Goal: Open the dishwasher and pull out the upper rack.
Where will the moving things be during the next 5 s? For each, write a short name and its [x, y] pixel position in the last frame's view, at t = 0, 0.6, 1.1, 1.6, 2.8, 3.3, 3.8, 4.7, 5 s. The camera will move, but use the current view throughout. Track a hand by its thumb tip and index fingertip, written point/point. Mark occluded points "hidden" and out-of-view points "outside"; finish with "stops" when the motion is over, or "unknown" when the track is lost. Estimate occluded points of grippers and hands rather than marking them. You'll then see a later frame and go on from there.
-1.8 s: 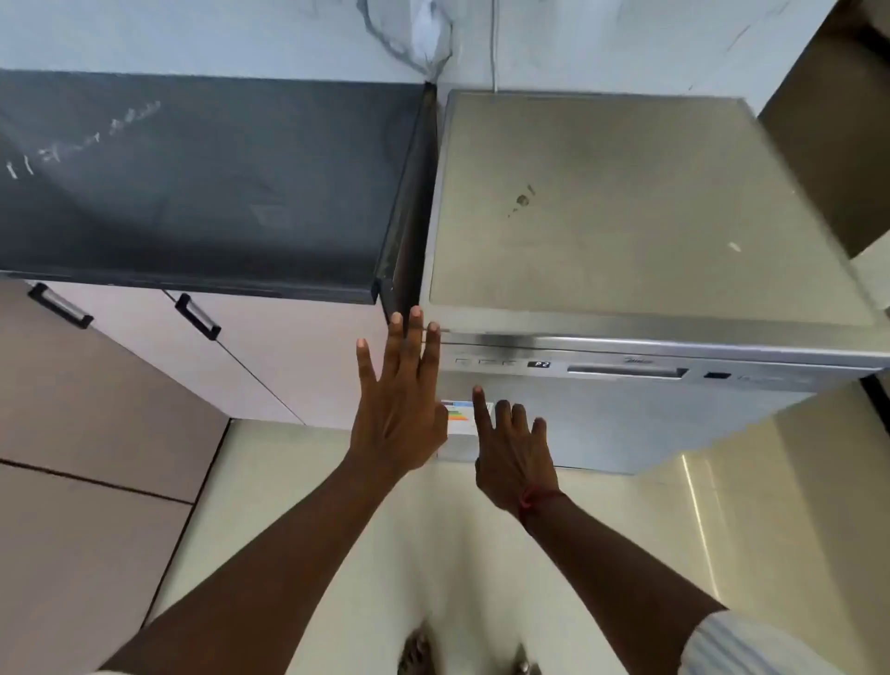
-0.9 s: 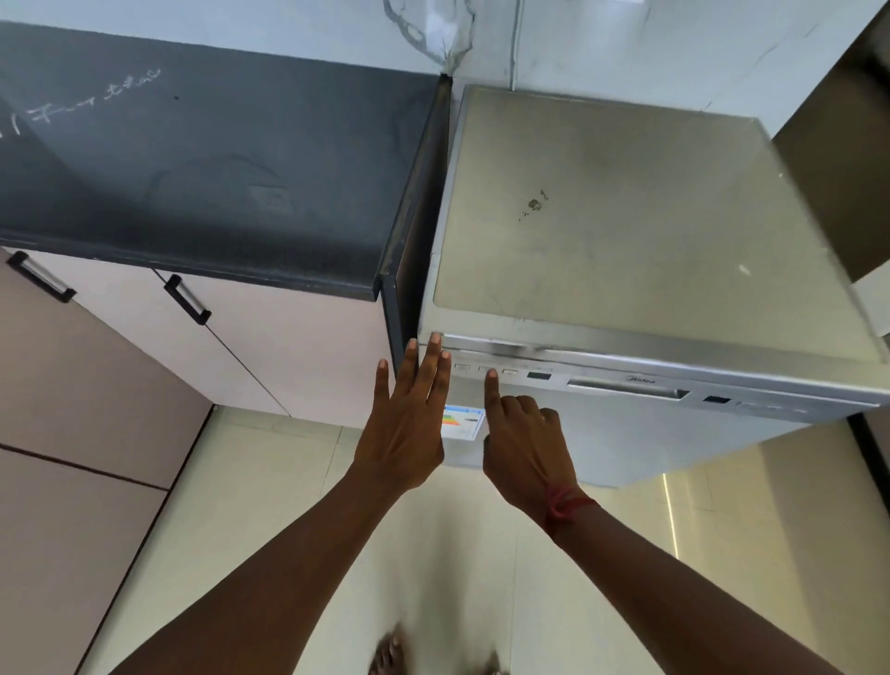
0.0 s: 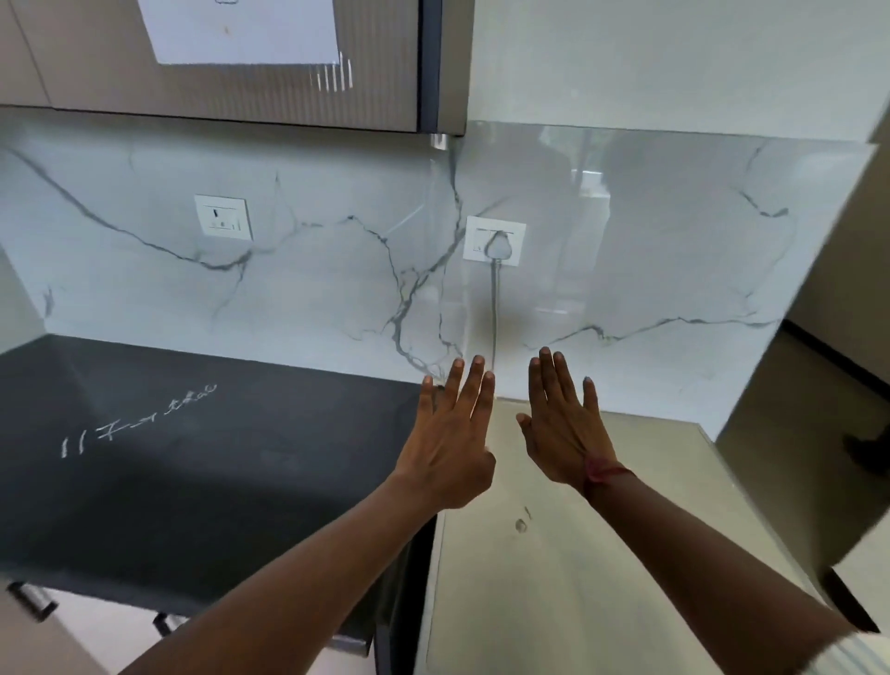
left hand: [484, 445]/[487, 370] [449, 319]/[449, 265] [452, 306]/[453, 258] [474, 325]/[471, 281] outside outside outside outside outside
right hand: [523, 411]/[543, 359] [472, 303]/[474, 250] [476, 283]/[481, 229] [496, 330]/[499, 283] outside outside outside outside outside

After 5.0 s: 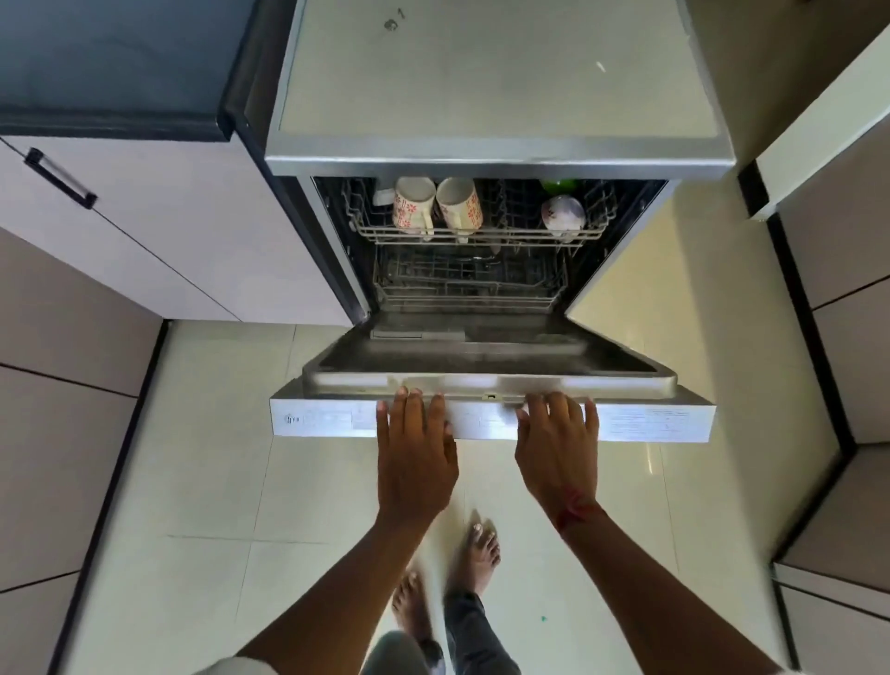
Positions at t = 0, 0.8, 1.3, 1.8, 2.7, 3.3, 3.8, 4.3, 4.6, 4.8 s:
stainless steel dishwasher door: [487, 359] [470, 428] [469, 425] [466, 419] [470, 436] stops
gray wire dish rack: [480, 216] [480, 216] [480, 216] [480, 216] [480, 216] [481, 207] [484, 226] [479, 256] [483, 262] [481, 272]
left hand: [447, 424]/[435, 402] [423, 597]/[431, 548] [432, 580]/[430, 538] [411, 587]/[422, 546] [441, 386]/[443, 335] [435, 270]/[434, 221] [431, 309]/[429, 263] [432, 381]/[430, 330] [439, 388]/[434, 337] [429, 398]/[426, 351]
right hand: [528, 417]/[533, 403] [477, 598]/[477, 557] [487, 586]/[482, 544] [482, 582]/[480, 541] [490, 391]/[491, 343] [516, 275]/[524, 222] [520, 300]/[526, 268] [531, 370]/[533, 341] [530, 372]/[536, 339] [526, 390]/[531, 355]

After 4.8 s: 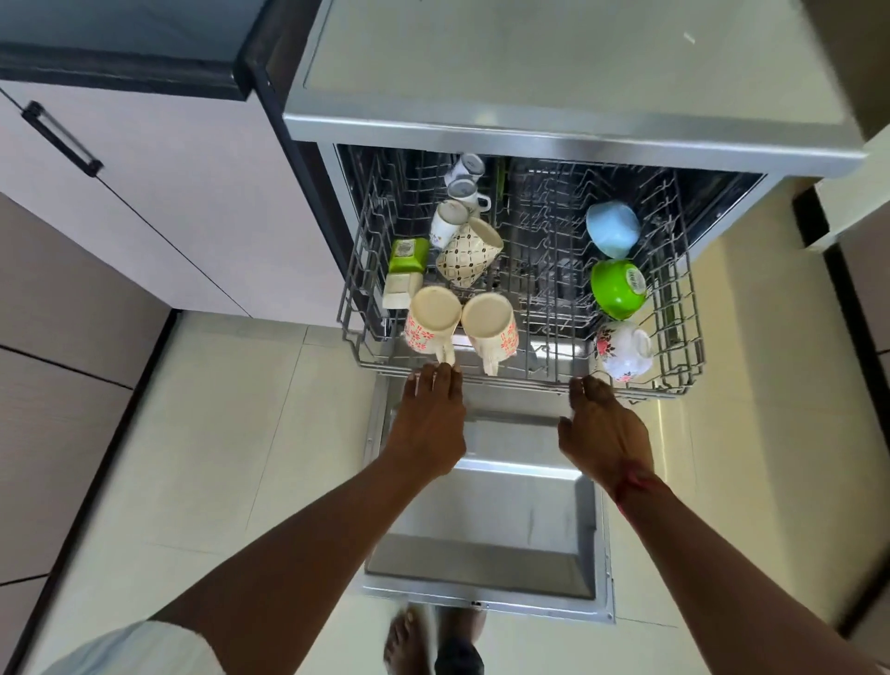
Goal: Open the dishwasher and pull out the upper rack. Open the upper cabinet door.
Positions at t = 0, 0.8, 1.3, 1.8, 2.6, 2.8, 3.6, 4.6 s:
gray wire dish rack: [526, 276] [467, 219] stops
left hand: [451, 421]/[453, 364] [449, 358]/[448, 284] unknown
right hand: [569, 421]/[577, 379] [537, 346]/[578, 278] unknown

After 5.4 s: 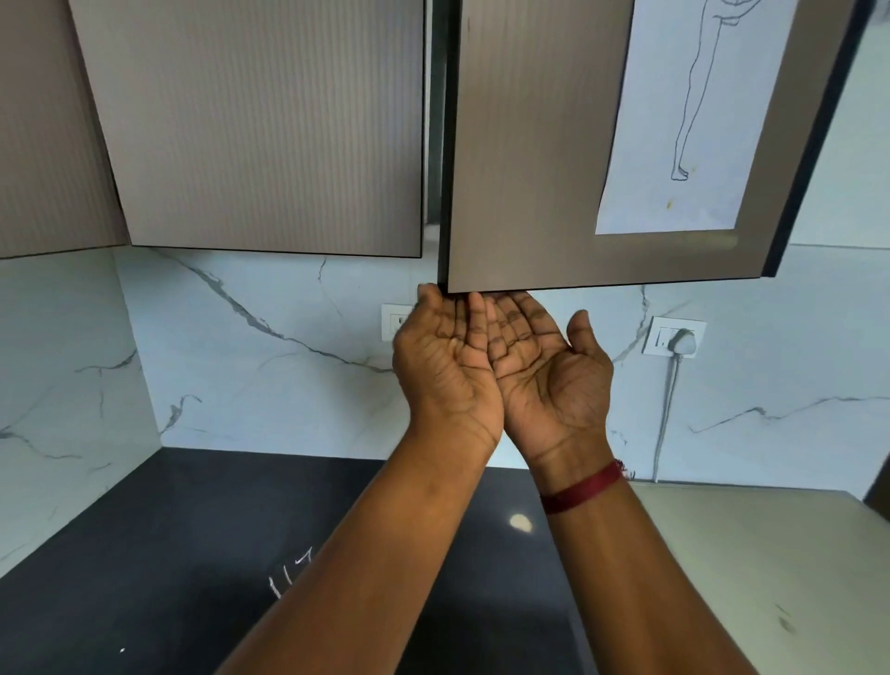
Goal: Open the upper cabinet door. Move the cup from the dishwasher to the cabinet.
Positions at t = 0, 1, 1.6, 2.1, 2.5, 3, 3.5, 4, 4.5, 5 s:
brown cabinet door with paper drawing: [640, 139] outside outside outside stops
cream mug with red flowers: hidden hidden hidden hidden outside outside outside outside [822, 587] [609, 172]
cream mug with red flowers: hidden hidden hidden outside outside outside outside outside outside [740, 159]
right hand: [567, 306]/[499, 295] outside outside unknown

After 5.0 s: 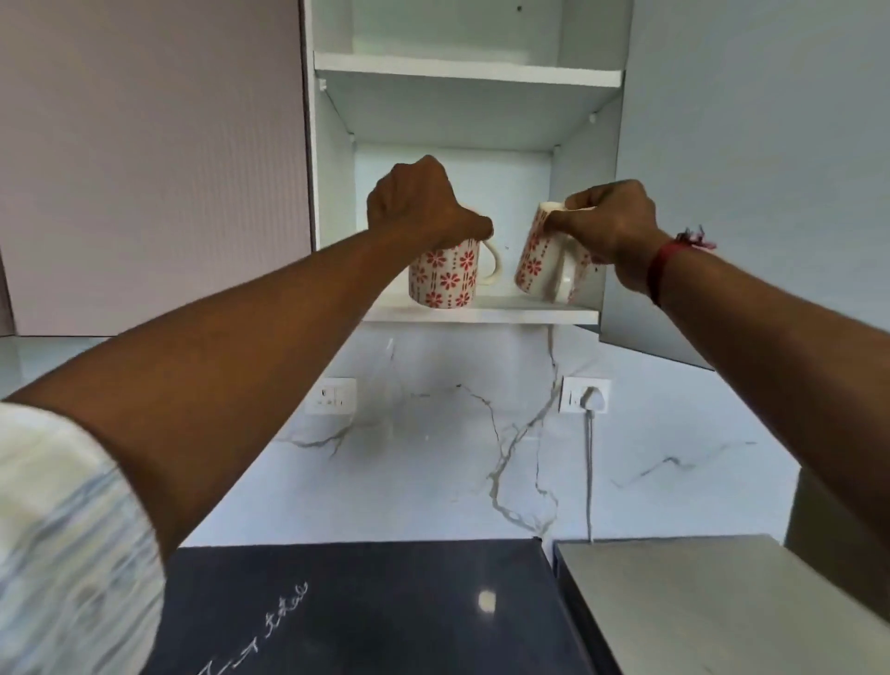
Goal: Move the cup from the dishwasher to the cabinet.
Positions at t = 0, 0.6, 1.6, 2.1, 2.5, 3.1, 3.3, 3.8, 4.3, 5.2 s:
cream mug with red flowers: [444, 267] [459, 274] [473, 279] [489, 277] [482, 285] stops
cream mug with red flowers: [556, 253] [531, 275] [530, 279] [525, 276] [520, 269] stops
left hand: [493, 227]/[441, 214] [487, 245]/[462, 242] [489, 255]/[473, 259] [503, 265]/[479, 253] [505, 242]/[483, 215] outside/[808, 657] outside outside outside outside
right hand: [538, 220]/[560, 220] [504, 249]/[530, 247] [510, 251]/[534, 252] [522, 248]/[530, 255] [554, 226]/[547, 235] outside/[792, 635] outside outside outside outside

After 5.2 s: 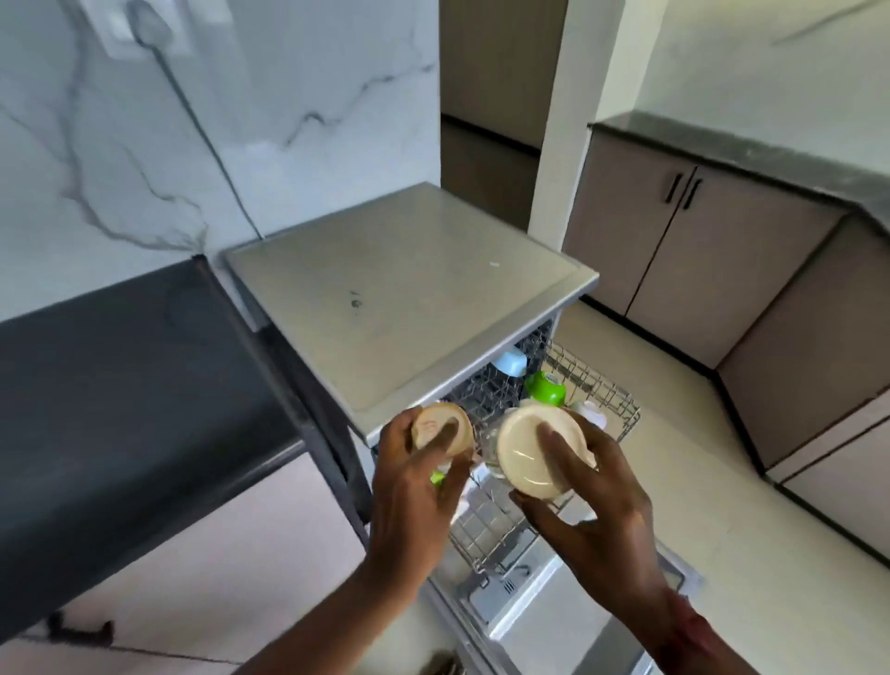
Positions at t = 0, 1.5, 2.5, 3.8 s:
cream mug with black lattice pattern: [538, 451] outside outside hidden
small white cup with floral rim: [442, 433] outside outside hidden
right hand: [520, 493]/[545, 426] outside outside [518, 440]/[526, 363]

